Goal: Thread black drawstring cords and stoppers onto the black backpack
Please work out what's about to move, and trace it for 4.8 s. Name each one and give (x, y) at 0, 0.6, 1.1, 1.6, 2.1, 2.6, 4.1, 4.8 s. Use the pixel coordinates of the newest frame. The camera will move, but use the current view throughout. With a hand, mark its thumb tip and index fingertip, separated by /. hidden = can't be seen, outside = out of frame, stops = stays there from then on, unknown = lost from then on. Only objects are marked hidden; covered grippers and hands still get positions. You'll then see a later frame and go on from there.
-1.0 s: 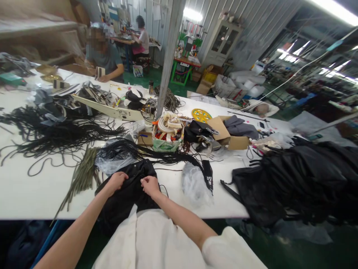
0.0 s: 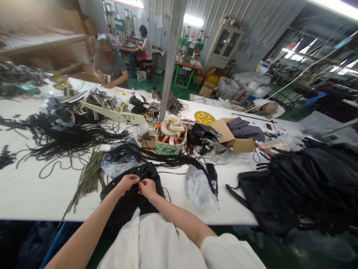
black backpack: (132, 199) (132, 200) (131, 200) (131, 200) (131, 201) (131, 202) (133, 207) (131, 195)
black drawstring cord: (167, 192) (167, 192) (136, 170) (134, 169) (129, 168) (129, 167) (123, 158) (123, 152)
left hand: (141, 176)/(138, 180) (142, 173)/(139, 178) (136, 166)/(133, 160) unknown
right hand: (139, 183)/(138, 186) (142, 183)/(141, 181) (130, 182)/(126, 180) (132, 177)/(130, 182) (130, 176)/(129, 184) (128, 175)/(128, 183) (121, 168)/(120, 167) (140, 194)/(142, 199)

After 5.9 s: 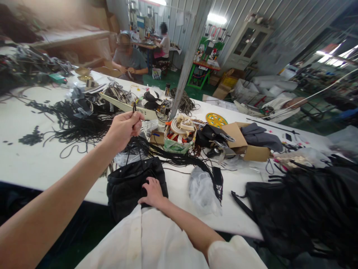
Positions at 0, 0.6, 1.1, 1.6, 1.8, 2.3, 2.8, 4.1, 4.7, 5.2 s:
black backpack: (136, 188) (136, 188) (138, 188) (138, 188) (138, 188) (138, 188) (138, 188) (138, 188) (136, 190) (139, 196)
black drawstring cord: (134, 142) (130, 133) (158, 129) (165, 127) (163, 127) (151, 129) (142, 119) (95, 142) (90, 163) (105, 178)
left hand: (143, 112)/(142, 120) (136, 95)/(139, 103) (195, 100)/(188, 111) (196, 97)/(194, 106) (186, 100)/(184, 108) (167, 102)/(165, 110) (151, 89)/(155, 99) (92, 120)/(104, 123) (88, 148)/(102, 149) (102, 165)/(111, 165)
right hand: (138, 204)/(142, 190) (143, 190)/(146, 186) (137, 164)/(141, 148) (153, 144)/(147, 149) (153, 147)/(149, 147) (154, 144)/(152, 144) (147, 124)/(142, 123) (94, 151)/(95, 135) (135, 183)/(133, 178) (137, 206)/(135, 195)

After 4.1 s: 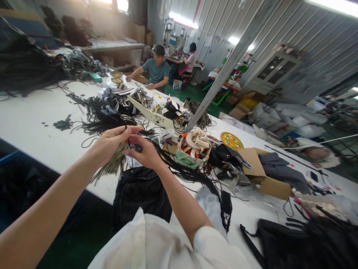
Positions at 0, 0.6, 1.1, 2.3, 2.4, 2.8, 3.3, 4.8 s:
black backpack: (143, 194) (142, 196) (144, 204) (141, 193) stops
black drawstring cord: (128, 146) (119, 164) (126, 181) (131, 161) (131, 158) (125, 184) (121, 189) (119, 190)
left hand: (135, 127)/(139, 130) (122, 151)/(129, 153) (128, 168)/(132, 169) (113, 183)/(112, 185) (113, 188)/(112, 191) (123, 182)/(117, 186) (117, 191)/(118, 190) (118, 188)/(116, 191)
right hand: (124, 153)/(127, 138) (143, 189)/(142, 183) (141, 215)/(141, 202) (147, 145)/(144, 144) (140, 156)/(137, 156) (129, 183)/(128, 184) (128, 187)/(126, 188) (123, 189)/(123, 191)

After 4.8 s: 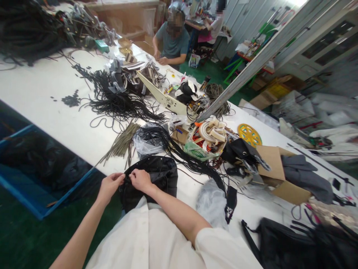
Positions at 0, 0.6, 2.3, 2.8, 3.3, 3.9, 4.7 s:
black drawstring cord: (126, 176) (126, 176) hidden hidden (104, 172) (134, 172) (138, 172)
right hand: (130, 175)/(131, 177) (129, 175)/(129, 176) (146, 173)/(143, 174) (131, 164)/(140, 170) (135, 174)/(137, 171) (138, 182)/(138, 174) (138, 181)/(138, 175)

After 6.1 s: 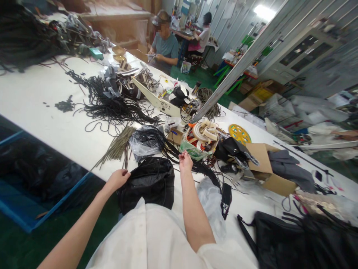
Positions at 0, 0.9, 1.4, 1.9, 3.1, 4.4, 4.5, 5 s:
black backpack: (147, 185) (149, 182) (152, 182) (154, 181) (149, 184) (148, 187) stops
black drawstring cord: (159, 162) (167, 158) (182, 156) (166, 155) (151, 163) (149, 159) (149, 155) (146, 147)
right hand: (187, 150)/(185, 151) (187, 152)/(186, 153) (189, 154)/(188, 154) (174, 149)/(173, 151) (148, 165)/(150, 166) (153, 153)/(151, 153) (152, 145)/(150, 146) (148, 129)/(148, 131)

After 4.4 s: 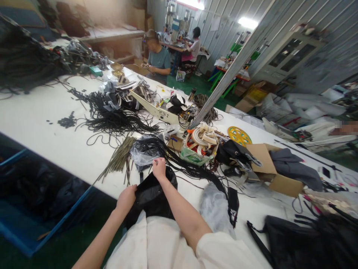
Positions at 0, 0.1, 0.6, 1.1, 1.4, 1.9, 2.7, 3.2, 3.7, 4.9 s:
black backpack: (151, 198) (151, 198) (150, 198) (150, 198) (150, 196) (151, 195) (152, 192) (159, 197) (154, 192) (149, 194)
black drawstring cord: (150, 168) (150, 165) (147, 157) (147, 158) (148, 156) (160, 159) (183, 163) (167, 167) (157, 161) (170, 181)
left hand: (133, 191)/(136, 190) (133, 190)/(137, 187) (132, 192)/(133, 189) (130, 190)/(129, 190) (129, 188)/(129, 187) (139, 179)/(139, 173) (149, 196)/(158, 188) (165, 163)/(168, 169) (159, 153)/(159, 151) (170, 182)/(168, 183)
right hand: (154, 162)/(152, 162) (153, 154)/(151, 155) (147, 139)/(147, 141) (151, 140)/(151, 141) (152, 141)/(152, 141) unknown

